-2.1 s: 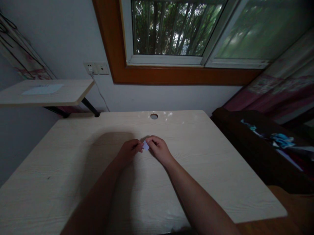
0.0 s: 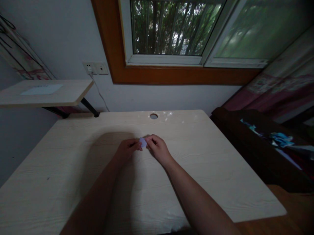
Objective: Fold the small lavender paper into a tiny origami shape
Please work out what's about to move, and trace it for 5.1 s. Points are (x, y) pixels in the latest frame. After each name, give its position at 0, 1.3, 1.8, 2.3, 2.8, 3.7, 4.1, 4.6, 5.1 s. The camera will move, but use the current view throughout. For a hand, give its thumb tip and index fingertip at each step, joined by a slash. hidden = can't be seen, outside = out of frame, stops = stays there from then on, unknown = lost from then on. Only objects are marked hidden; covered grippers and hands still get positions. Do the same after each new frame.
left hand: (141, 144)/(141, 149) (141, 144)/(141, 148) (143, 145)/(143, 148) (141, 143)/(143, 145) (141, 143)/(140, 144) (139, 140)/(138, 139) (139, 141)/(139, 135) (141, 144)/(143, 142) (141, 144)/(139, 145)
right hand: (147, 139)/(146, 144) (145, 141)/(144, 143) (145, 142)/(144, 143) (145, 142)/(145, 143) (144, 144)/(145, 146) (146, 140)/(146, 136) (147, 140)/(150, 133) (148, 141)/(149, 137) (145, 141)/(144, 143)

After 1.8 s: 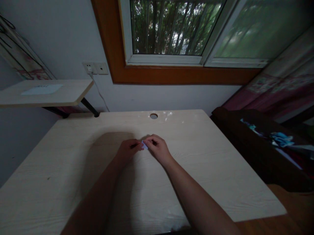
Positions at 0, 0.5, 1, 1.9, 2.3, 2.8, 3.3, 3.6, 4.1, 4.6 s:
left hand: (143, 145)/(143, 147) (142, 143)/(143, 145) (141, 143)/(140, 144) (139, 140)/(139, 138) (139, 141)/(139, 135) (141, 143)/(143, 141) (142, 144)/(140, 144) (141, 142)/(140, 145) (139, 141)/(139, 143) (141, 143)/(141, 140)
right hand: (145, 142)/(144, 143) (145, 142)/(145, 143) (144, 144)/(145, 146) (146, 140)/(146, 136) (148, 140)/(150, 133) (148, 140)/(149, 137) (145, 141)/(144, 143) stops

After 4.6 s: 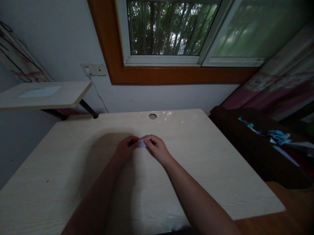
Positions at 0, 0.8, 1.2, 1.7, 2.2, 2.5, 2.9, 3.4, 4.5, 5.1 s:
left hand: (140, 143)/(140, 141) (141, 143)/(139, 144) (140, 143)/(139, 146) (141, 144)/(140, 148) (140, 143)/(139, 147) (138, 141)/(139, 145) (138, 141)/(139, 144) (138, 141)/(139, 143) (141, 145)/(139, 147) (141, 145)/(138, 149)

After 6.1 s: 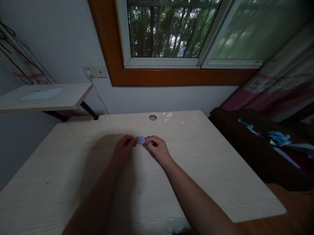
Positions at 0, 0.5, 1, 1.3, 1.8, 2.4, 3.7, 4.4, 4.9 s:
small lavender folded paper: (141, 140) (140, 140) (140, 143) (140, 147) (140, 145) (141, 145) (140, 144) (144, 141) (144, 141)
left hand: (135, 140)/(135, 142) (138, 142)/(137, 143) (138, 142)/(138, 144) (140, 145)/(140, 147) (139, 143)/(139, 145) (139, 143)/(138, 144) (137, 142)/(138, 143) (139, 143)/(138, 145) (141, 145)/(140, 143)

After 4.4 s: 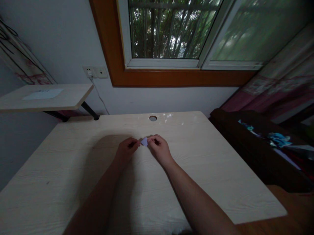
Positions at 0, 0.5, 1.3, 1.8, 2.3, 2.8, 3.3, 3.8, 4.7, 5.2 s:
small lavender folded paper: (144, 142) (144, 142) (143, 150) (143, 148) (143, 146) (142, 148) (142, 145) (143, 143) stops
right hand: (149, 140)/(148, 142) (148, 140)/(147, 142) (145, 147)/(143, 148) (147, 145)/(145, 145) (147, 144)/(146, 145) (145, 145)/(144, 147) (146, 144)/(145, 145) (148, 142)/(147, 143) (150, 141)/(148, 142) (151, 139)/(148, 141)

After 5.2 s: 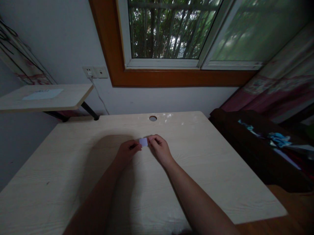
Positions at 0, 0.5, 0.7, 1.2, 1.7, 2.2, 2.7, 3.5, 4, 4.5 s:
left hand: (141, 146)/(140, 149) (141, 146)/(141, 151) (141, 146)/(140, 151) (141, 146)/(139, 149) (141, 146)/(140, 148) (140, 145)/(140, 150) (140, 145)/(140, 149) (138, 142)/(138, 147) (137, 140)/(137, 146) (140, 145)/(138, 147)
right hand: (151, 139)/(148, 141) (147, 142)/(146, 144) (147, 142)/(146, 144) (146, 143)/(145, 145) (144, 145)/(144, 148) (144, 144)/(144, 148) (147, 141)/(146, 144) (145, 144)/(142, 141) (145, 143)/(144, 143) (145, 143)/(144, 145)

